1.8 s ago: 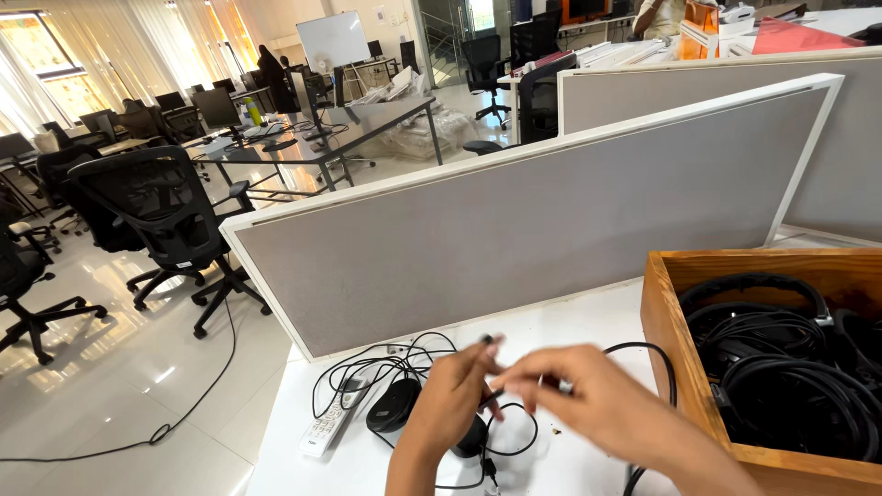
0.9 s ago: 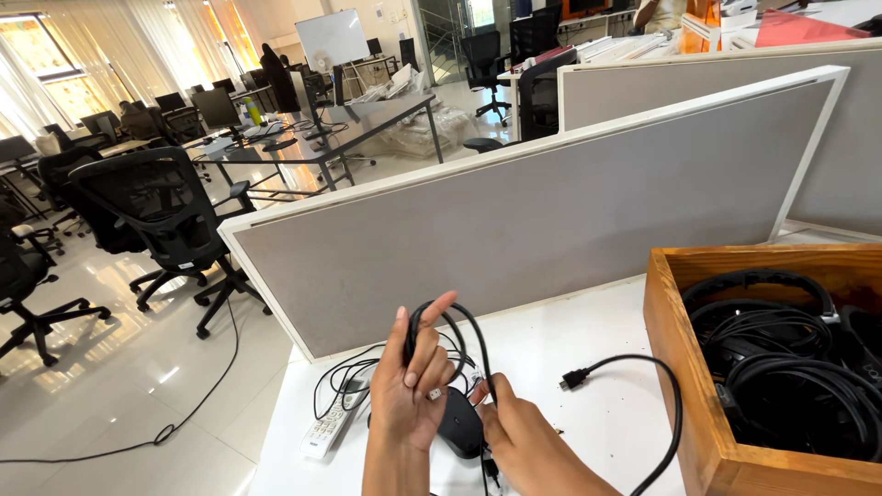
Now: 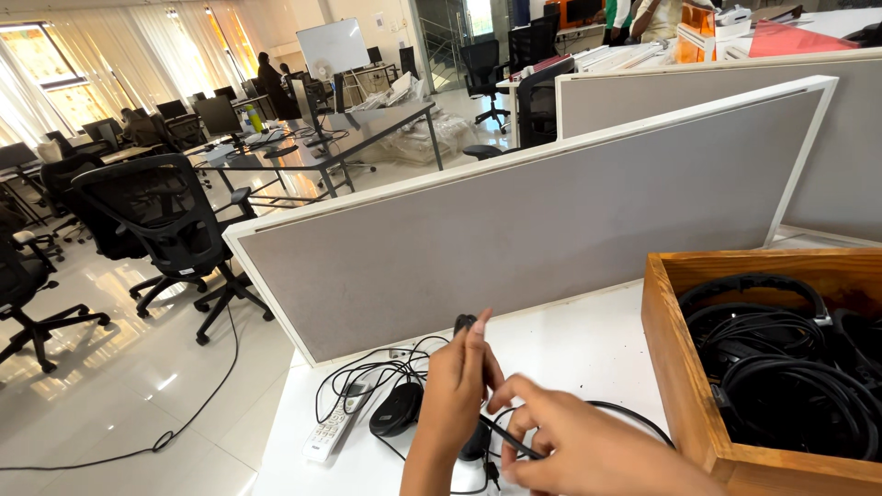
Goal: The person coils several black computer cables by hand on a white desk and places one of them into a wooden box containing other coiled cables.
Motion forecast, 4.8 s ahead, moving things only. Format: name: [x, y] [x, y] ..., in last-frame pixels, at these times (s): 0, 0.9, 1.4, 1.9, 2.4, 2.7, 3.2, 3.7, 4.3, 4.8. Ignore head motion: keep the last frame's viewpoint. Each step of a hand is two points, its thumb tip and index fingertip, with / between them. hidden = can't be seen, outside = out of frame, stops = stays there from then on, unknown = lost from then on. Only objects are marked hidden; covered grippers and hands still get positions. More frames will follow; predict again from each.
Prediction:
thick black HDMI cable: [475, 372] [485, 399] [485, 376] [451, 373] [444, 378] [457, 375] [486, 361] [508, 380] [505, 397] [453, 352]
left hand: [477, 323]/[505, 335] [488, 363]/[512, 423] [458, 343]/[489, 361] [410, 348]/[448, 325] [396, 347]/[426, 324] [435, 332]/[450, 312] [518, 353]/[497, 328] [525, 363]/[522, 392] [501, 366]/[525, 413] [402, 324]/[433, 317]
right hand: [515, 477]/[500, 424] [519, 376]/[526, 362] [530, 371]/[538, 368] [493, 404]/[490, 362] [463, 438]/[469, 393] [480, 450]/[487, 407] [528, 427]/[532, 421] [532, 401]/[532, 392] [539, 368]/[507, 334] [535, 344]/[527, 372]

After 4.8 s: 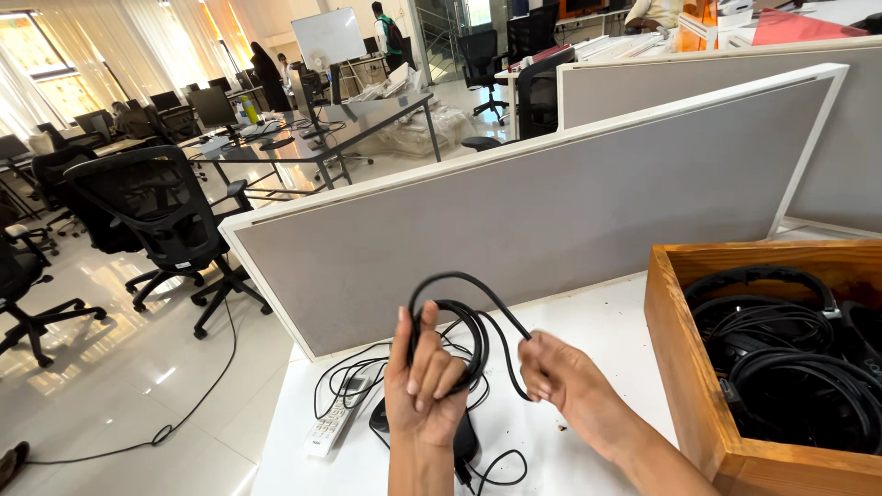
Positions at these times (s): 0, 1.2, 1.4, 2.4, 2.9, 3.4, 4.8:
thick black HDMI cable: [449, 344] [445, 351] [444, 346] [493, 362] [437, 387] [436, 375] [452, 369]
left hand: [397, 317]/[430, 310] [436, 314]/[455, 298] [440, 317]/[443, 294] [522, 361]/[497, 399] [381, 374]/[421, 414] [384, 335]/[414, 388] [409, 326]/[432, 360]
right hand: [533, 337]/[525, 365] [485, 457]/[477, 389] [481, 451]/[484, 404] [512, 369]/[526, 353] [519, 383]/[506, 363] [509, 359]/[502, 351] [540, 325]/[534, 326]

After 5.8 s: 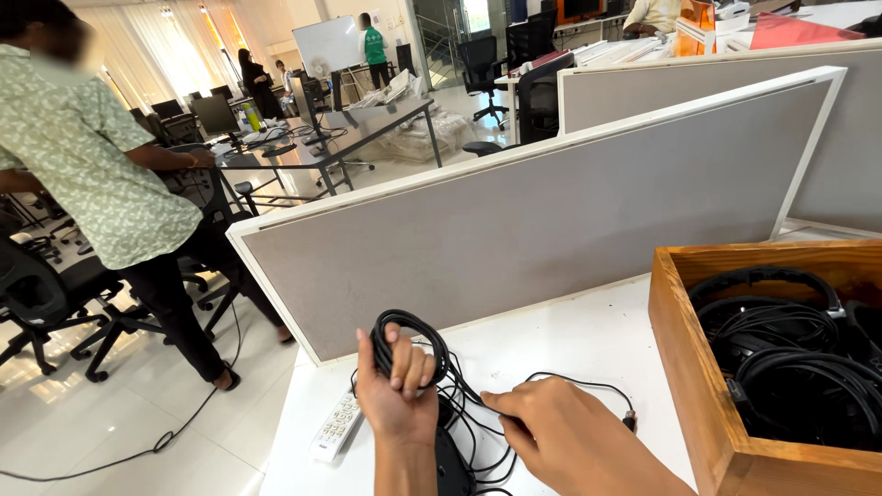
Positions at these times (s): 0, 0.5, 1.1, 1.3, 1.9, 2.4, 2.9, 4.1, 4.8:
thick black HDMI cable: [413, 350] [453, 346] [546, 369] [551, 381] [526, 395] [524, 374] [509, 358] [517, 380] [747, 306]
left hand: [357, 334]/[392, 342] [443, 316]/[479, 337] [529, 327]/[557, 397] [555, 348]/[558, 410] [492, 321]/[519, 386] [485, 315]/[522, 323] [461, 306]/[501, 314] [486, 321]/[514, 338] [724, 292]/[700, 275]
right hand: [509, 429]/[488, 400] [516, 461]/[504, 465] [565, 322]/[554, 338] [558, 334]/[568, 304] [544, 387]/[559, 403] [563, 355]/[537, 359] [540, 376]/[531, 310] [553, 353]/[529, 333] [799, 265]/[766, 245]

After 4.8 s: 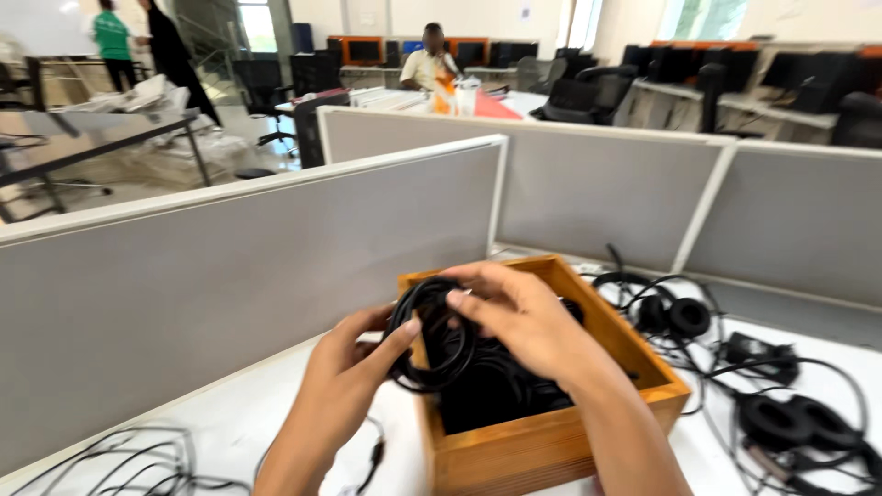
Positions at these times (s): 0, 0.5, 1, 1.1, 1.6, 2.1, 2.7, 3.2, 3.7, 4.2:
thick black HDMI cable: [433, 335] [537, 308] [526, 312] [519, 312] [516, 318] [532, 326] stops
left hand: [409, 327]/[404, 312] [535, 312]/[505, 315] [528, 315]/[496, 308] [528, 316]/[495, 313] [497, 303]/[470, 275] outside/[172, 465] outside/[241, 484] outside/[123, 495] outside outside
right hand: [455, 300]/[442, 284] [536, 275]/[537, 279] [538, 321]/[531, 289] [543, 318]/[528, 290] [547, 307]/[528, 277] [346, 391]/[329, 370] [291, 481]/[277, 468] [272, 478]/[279, 456] outside/[261, 478] [287, 458]/[292, 432]

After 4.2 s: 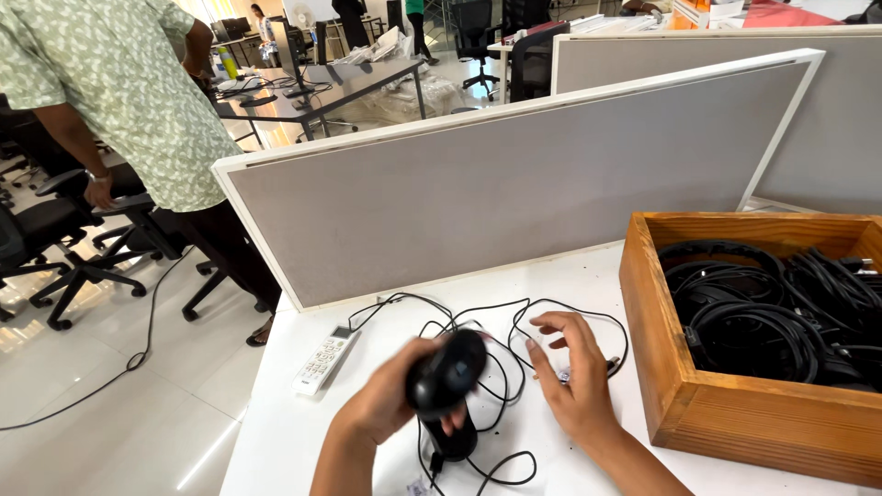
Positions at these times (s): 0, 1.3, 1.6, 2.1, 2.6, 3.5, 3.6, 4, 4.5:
black wired mouse: [446, 373] [381, 382] [431, 406] [425, 392] [378, 387] [430, 381] [438, 384] [414, 372] [373, 365]
left hand: [432, 336]/[469, 372] [372, 339]/[405, 341] [471, 351]/[482, 364] [456, 326]/[457, 314] [404, 322]/[406, 318] [448, 319]/[468, 328] [465, 327]/[483, 344] [437, 307]/[461, 321] [383, 306]/[389, 318]
right hand: [529, 343]/[533, 323] [516, 354]/[512, 346] [513, 349]/[507, 344] [577, 352]/[570, 374] [658, 338]/[663, 375] [488, 328]/[493, 331] [485, 325]/[497, 332] [533, 289]/[511, 317] [556, 257]/[534, 265]

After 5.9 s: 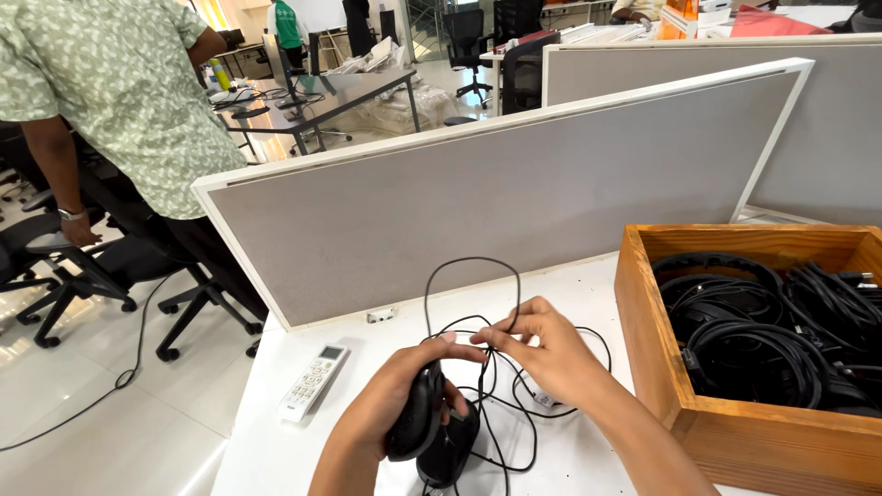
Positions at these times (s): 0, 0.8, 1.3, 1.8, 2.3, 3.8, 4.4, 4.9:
black wired mouse: [415, 412] [406, 418] [420, 428] [413, 427] [367, 455] [422, 435] [395, 411] [345, 394]
left hand: [445, 332]/[480, 359] [443, 323]/[458, 347] [464, 360]/[469, 354] [441, 342]/[450, 342] [416, 363]/[436, 365] [476, 357]/[482, 379] [413, 312]/[427, 341] [340, 299]/[357, 320]
right hand: [487, 335]/[483, 339] [479, 376]/[475, 357] [470, 394]/[489, 353] [459, 399]/[470, 318] [488, 470]/[471, 452] [500, 299]/[487, 299] [477, 380]/[480, 373] [511, 338]/[515, 347]

